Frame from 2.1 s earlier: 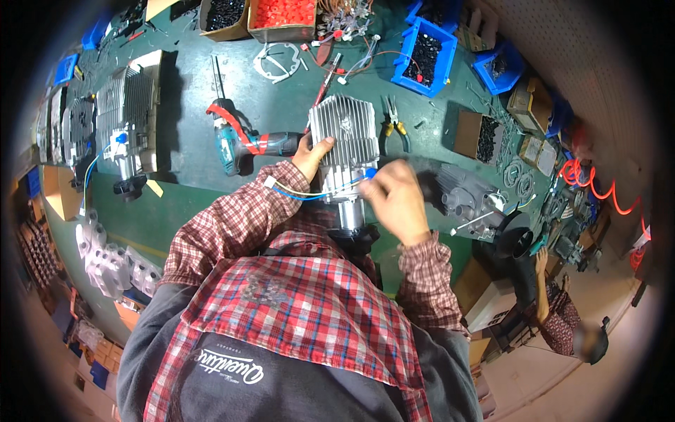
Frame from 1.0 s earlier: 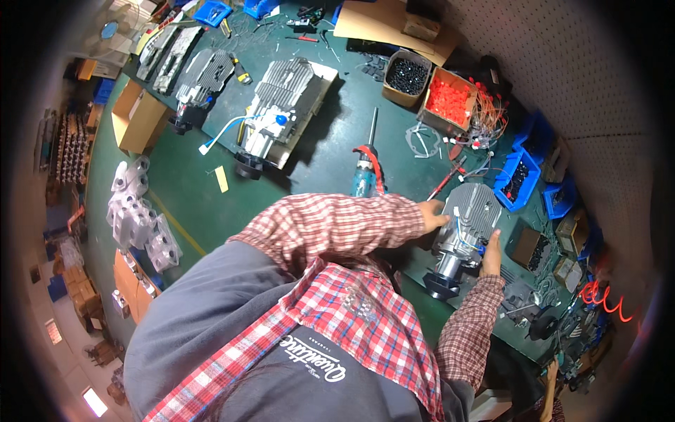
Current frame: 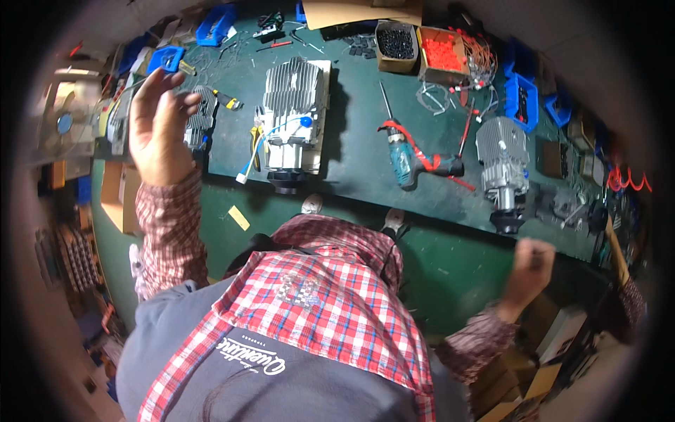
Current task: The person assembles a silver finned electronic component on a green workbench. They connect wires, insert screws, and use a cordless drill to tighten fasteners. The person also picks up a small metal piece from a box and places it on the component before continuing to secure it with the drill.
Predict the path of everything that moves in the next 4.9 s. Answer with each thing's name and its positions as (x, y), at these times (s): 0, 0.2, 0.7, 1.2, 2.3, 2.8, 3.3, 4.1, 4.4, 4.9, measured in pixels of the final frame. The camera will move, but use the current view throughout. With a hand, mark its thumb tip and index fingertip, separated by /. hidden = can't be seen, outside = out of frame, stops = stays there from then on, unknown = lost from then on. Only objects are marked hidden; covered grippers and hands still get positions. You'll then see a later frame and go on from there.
left hand: (167, 97)/(165, 75) (207, 117)/(214, 119) (325, 286)/(337, 281) (279, 323)/(288, 315) (278, 326)/(281, 318) (274, 325)/(277, 319) (276, 324)/(278, 318) (271, 324)/(274, 318) stops
right hand: (522, 239)/(524, 244) (382, 285)/(383, 294) (317, 367)/(316, 365) (359, 349)/(359, 351) (368, 348)/(367, 345) (377, 350)/(376, 347) (376, 356)/(376, 356) (379, 352)/(377, 349) (379, 351)/(378, 349) (377, 356)/(376, 356)

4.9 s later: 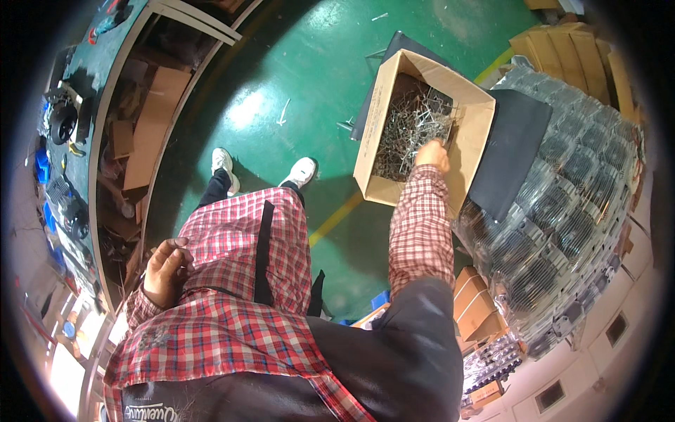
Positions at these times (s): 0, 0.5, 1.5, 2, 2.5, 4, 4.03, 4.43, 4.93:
silver finned housing with black fan and wires: (58, 116) (58, 116) (58, 116) (58, 116) (58, 116) (58, 116) (58, 113) (71, 104) (75, 99)
thin bent metal strip: hidden hidden hidden (452, 150) (384, 135) hidden hidden hidden hidden
left hand: (177, 250)/(183, 241) (173, 252)/(180, 242) (173, 250)/(181, 242) (178, 243)/(184, 239) (174, 219)/(184, 203) unknown
right hand: (443, 147)/(445, 150) (466, 143)/(467, 147) (420, 138)/(423, 141) (456, 140)/(456, 141) (401, 87)/(393, 89) unknown

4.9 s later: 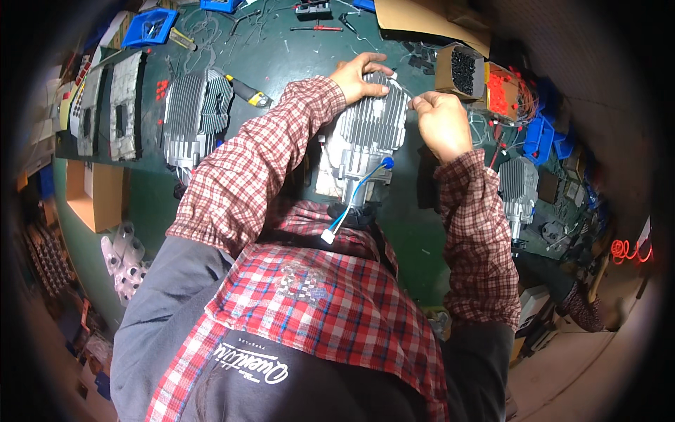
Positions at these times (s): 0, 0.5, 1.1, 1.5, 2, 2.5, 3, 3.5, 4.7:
silver finned housing with black fan and wires: (365, 142) (360, 142) (372, 140) (368, 143) (358, 144) (339, 139) (338, 140) (350, 137) (362, 139)
thin bent metal strip: (400, 89) (384, 83) (396, 81) (392, 79) hidden hidden hidden hidden hidden
left hand: (387, 92)/(385, 59) (383, 88)/(389, 62) (387, 83)/(396, 63) (385, 84)/(399, 70) (382, 85)/(379, 80) (355, 80)/(351, 77) (354, 81)/(352, 78) (369, 77)/(365, 72) (388, 85)/(395, 67)
right hand: (415, 101)/(415, 105) (398, 94)/(411, 102) (384, 156)/(385, 152) (384, 149)/(386, 145) (432, 139)/(442, 130) (505, 147)/(510, 148) (512, 138)/(512, 137) (408, 201)/(414, 201) (391, 126)/(393, 136)

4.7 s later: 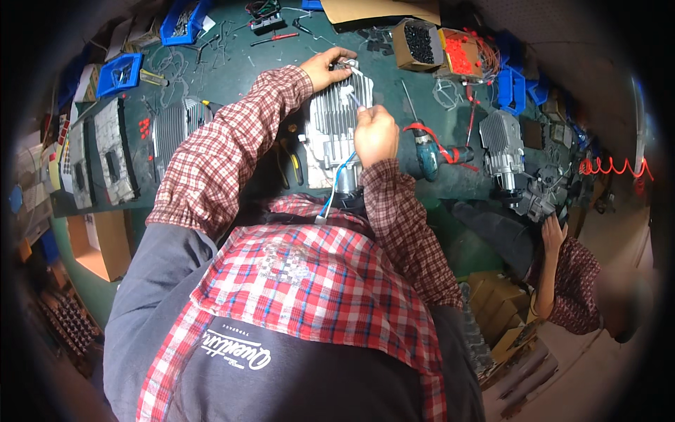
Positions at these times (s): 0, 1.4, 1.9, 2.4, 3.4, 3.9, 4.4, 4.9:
left hand: (350, 73)/(353, 56) (346, 90)/(353, 63) (346, 93)/(354, 66) (345, 87)/(350, 64) (329, 85)/(342, 68) (336, 87)/(343, 67) (336, 90)/(342, 67) (339, 95)/(339, 65)
right hand: (361, 109)/(365, 117) (353, 118)/(361, 123) (350, 132)/(357, 135) (351, 124)/(355, 129) (353, 132)/(357, 136) (352, 127)/(352, 138) (357, 125)/(359, 132) (366, 150)/(360, 140)

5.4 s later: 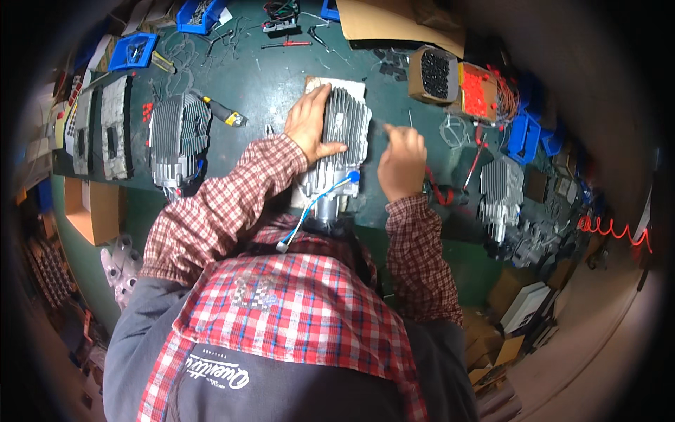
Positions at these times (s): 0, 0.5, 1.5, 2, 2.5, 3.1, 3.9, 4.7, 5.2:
left hand: (340, 148)/(325, 85) (346, 154)/(332, 88) (332, 158)/(331, 93) (310, 141)/(320, 83) (301, 133)/(305, 75) (339, 137)/(334, 75) (354, 148)/(351, 85) (345, 146)/(343, 84) unknown
right hand: (387, 141)/(388, 131) (349, 131)/(349, 125) (417, 208)/(420, 205) (445, 216)/(463, 209) (436, 219)/(453, 211) (267, 216)/(266, 210) (262, 224)/(272, 209) (344, 158)/(369, 138) (342, 163)/(364, 140)

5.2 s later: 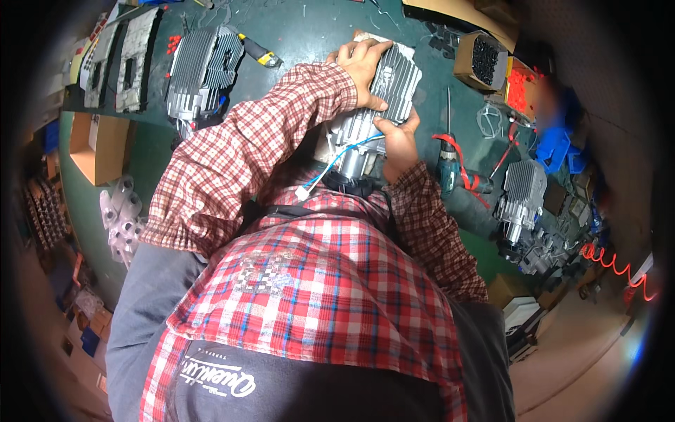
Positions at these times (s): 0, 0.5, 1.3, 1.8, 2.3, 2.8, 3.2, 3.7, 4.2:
silver finned housing with black fan and wires: (521, 198) (521, 198) (521, 198) (521, 198) (521, 198) (518, 195) (507, 188) (490, 174) (496, 174)
yellow and black handled pliers: hidden hidden hidden hidden hidden (516, 174) (516, 174) (517, 174) (530, 175)
right hand: (376, 119)/(402, 102) (381, 115)/(405, 102) (419, 157)/(436, 148) (354, 256)/(360, 251) (450, 270)/(454, 265) (454, 274)/(457, 268) (472, 270)/(473, 263) (510, 177)/(516, 177) (524, 172)/(521, 176)

